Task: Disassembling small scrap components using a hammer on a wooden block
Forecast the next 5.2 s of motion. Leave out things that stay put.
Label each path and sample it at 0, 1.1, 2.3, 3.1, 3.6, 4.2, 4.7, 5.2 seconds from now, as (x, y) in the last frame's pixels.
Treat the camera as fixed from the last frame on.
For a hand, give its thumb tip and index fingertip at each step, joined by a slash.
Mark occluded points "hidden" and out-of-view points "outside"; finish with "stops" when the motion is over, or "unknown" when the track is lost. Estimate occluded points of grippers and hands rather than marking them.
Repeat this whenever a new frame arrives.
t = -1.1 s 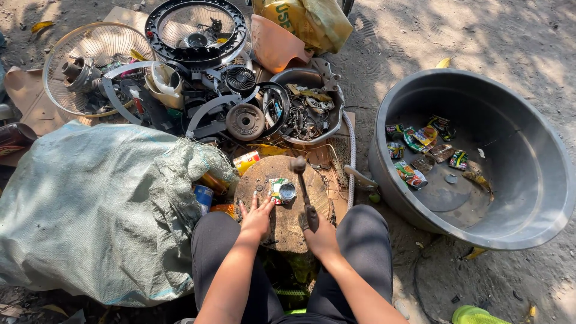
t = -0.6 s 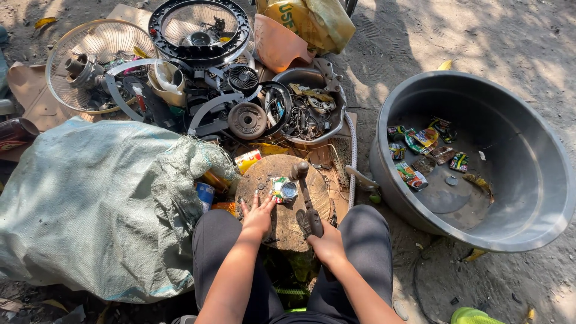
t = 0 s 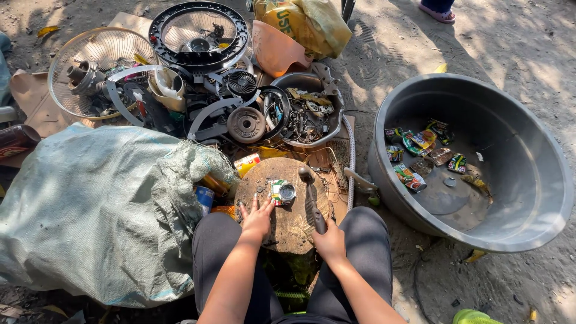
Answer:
ball-peen hammer: (313, 200) (301, 190) stops
flattened green and white can: (283, 192) (278, 198) (438, 142) (471, 174) stops
left hand: (261, 222)/(272, 204) (265, 226)/(273, 209) (366, 184)/(363, 165) (280, 201)/(278, 191) (239, 194)/(234, 189) (227, 195)/(228, 191) (220, 196)/(223, 196) (227, 203)/(222, 203)
right hand: (317, 234)/(319, 228) (285, 212)/(281, 191) (419, 150)/(448, 162) (291, 204)/(292, 195) (266, 208)/(265, 196) (258, 224)/(256, 194) (260, 226)/(259, 194) (259, 221)/(258, 192)

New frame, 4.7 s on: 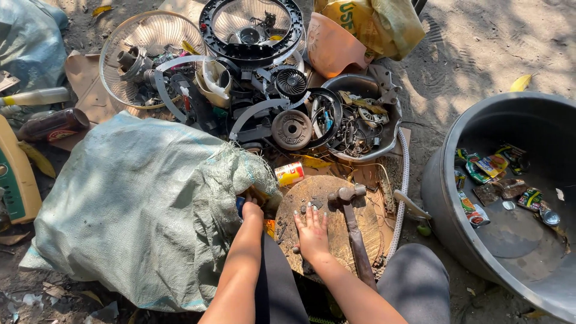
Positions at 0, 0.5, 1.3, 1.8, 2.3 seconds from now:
rusty yellow-orange tin can: hidden (259, 196) (288, 206) (322, 228) (324, 225)
left hand: (255, 206)/(257, 205) (260, 213)/(255, 211) (274, 206)/(271, 204) (308, 229)/(307, 229) (315, 229)/(310, 226)
right hand: (295, 249)/(297, 214) (295, 243)/(296, 211) (291, 233)/(305, 200) (324, 239)/(329, 217) (342, 250)/(351, 230)

